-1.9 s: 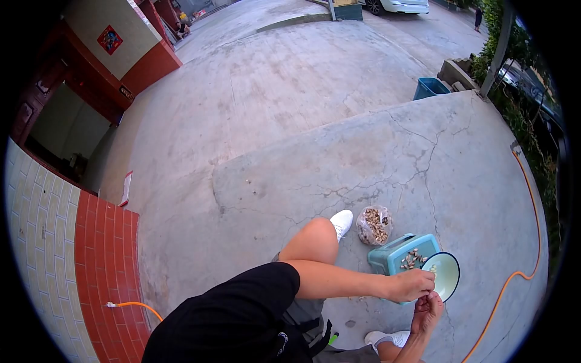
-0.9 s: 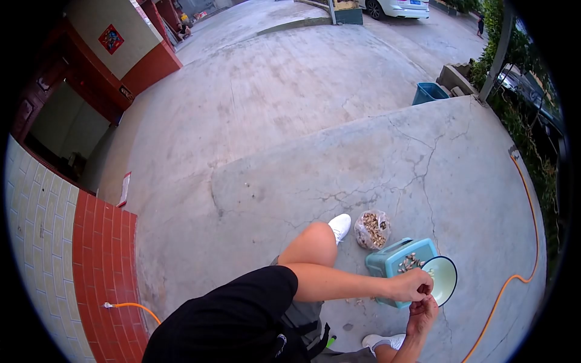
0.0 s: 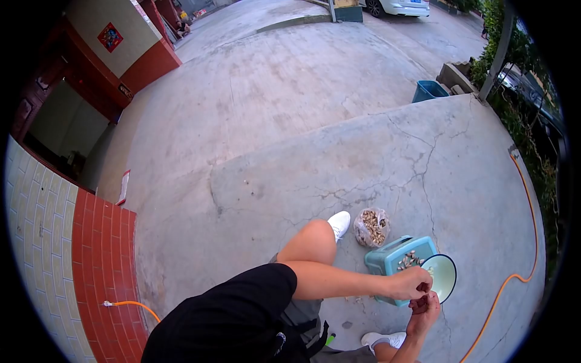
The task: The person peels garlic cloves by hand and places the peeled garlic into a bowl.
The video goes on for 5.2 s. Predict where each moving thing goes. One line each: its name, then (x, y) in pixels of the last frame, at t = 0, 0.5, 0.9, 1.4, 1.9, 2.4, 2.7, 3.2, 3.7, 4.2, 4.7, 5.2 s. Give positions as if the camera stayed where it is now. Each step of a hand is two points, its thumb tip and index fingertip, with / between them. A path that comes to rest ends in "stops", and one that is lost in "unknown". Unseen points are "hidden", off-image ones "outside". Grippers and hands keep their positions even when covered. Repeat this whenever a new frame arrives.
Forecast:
right hand: (431, 292)/(425, 292) (427, 292)/(428, 290) (428, 290)/(426, 290) (429, 294)/(426, 298) (430, 298)/(428, 301) (431, 299)/(430, 303) (430, 298)/(429, 302) (430, 296)/(428, 302) (430, 298)/(428, 301) (429, 295)/(428, 298) (412, 297)/(414, 299) (415, 298)/(418, 294)

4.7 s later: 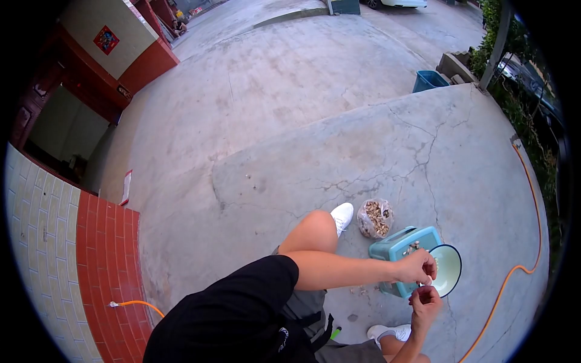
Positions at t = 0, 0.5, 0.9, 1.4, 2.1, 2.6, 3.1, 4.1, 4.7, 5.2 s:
right hand: (418, 288)/(419, 291) (420, 289)/(423, 285) (432, 287)/(432, 286) (434, 285)/(431, 286) (435, 287)/(432, 288) (434, 286)/(433, 284) (434, 284)/(434, 278) (429, 286)/(432, 284) stops

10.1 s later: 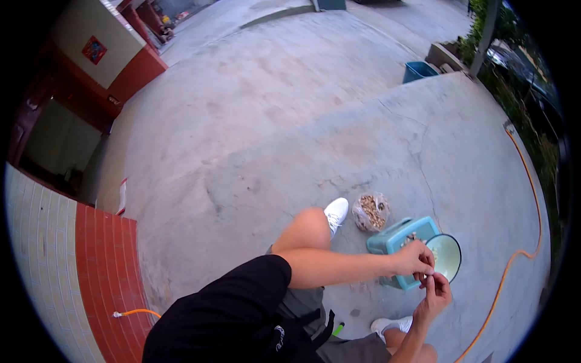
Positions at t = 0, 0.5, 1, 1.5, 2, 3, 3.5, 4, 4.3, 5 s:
right hand: (432, 274)/(432, 271) (438, 277)/(438, 273) (437, 278)/(437, 273) (429, 278)/(432, 275) (433, 278)/(435, 276) (432, 274)/(432, 272) (486, 225)/(504, 149) (454, 246)/(457, 235) (437, 266)/(437, 264) (434, 283)/(435, 281)

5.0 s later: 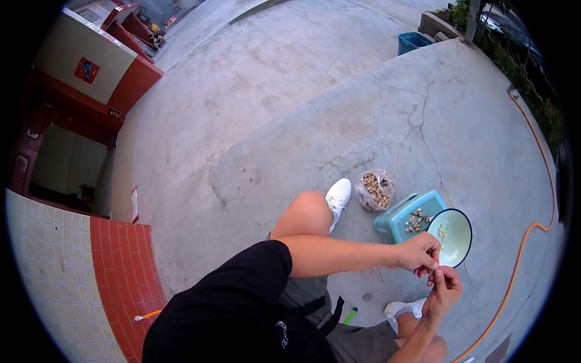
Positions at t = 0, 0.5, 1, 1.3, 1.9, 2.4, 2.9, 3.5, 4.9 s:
garlic clove: (437, 267) (434, 268) (430, 265) (431, 266) (429, 264) (428, 264) (431, 263) (430, 259) (435, 248)
left hand: (436, 264)/(433, 262) (431, 267)/(428, 264) (428, 265)/(423, 262) (428, 267)/(424, 264) (428, 266)/(420, 263) (425, 267)/(419, 262) (429, 263)/(425, 261) (426, 258)/(419, 254) (435, 242)/(431, 245)
right hand: (439, 269)/(440, 267) (437, 266)/(436, 265) (435, 263)/(434, 263) (435, 264)/(434, 264) (431, 263)/(434, 259) (431, 265)/(433, 261) (434, 265)/(436, 261) (431, 258)/(432, 255) (438, 250)/(440, 243)

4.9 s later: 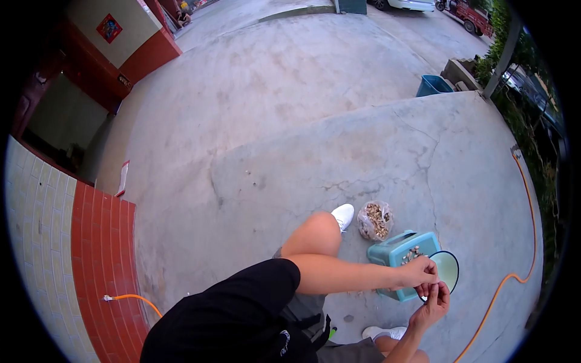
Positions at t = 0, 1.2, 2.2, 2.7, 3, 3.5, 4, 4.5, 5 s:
right hand: (437, 284)/(439, 279) (357, 226)/(394, 132) (431, 211)/(449, 163) (445, 283)/(445, 279) (445, 285)/(444, 284) (445, 282)/(444, 280) (514, 258)/(515, 177) (447, 196)/(436, 119) (474, 269)/(473, 257)

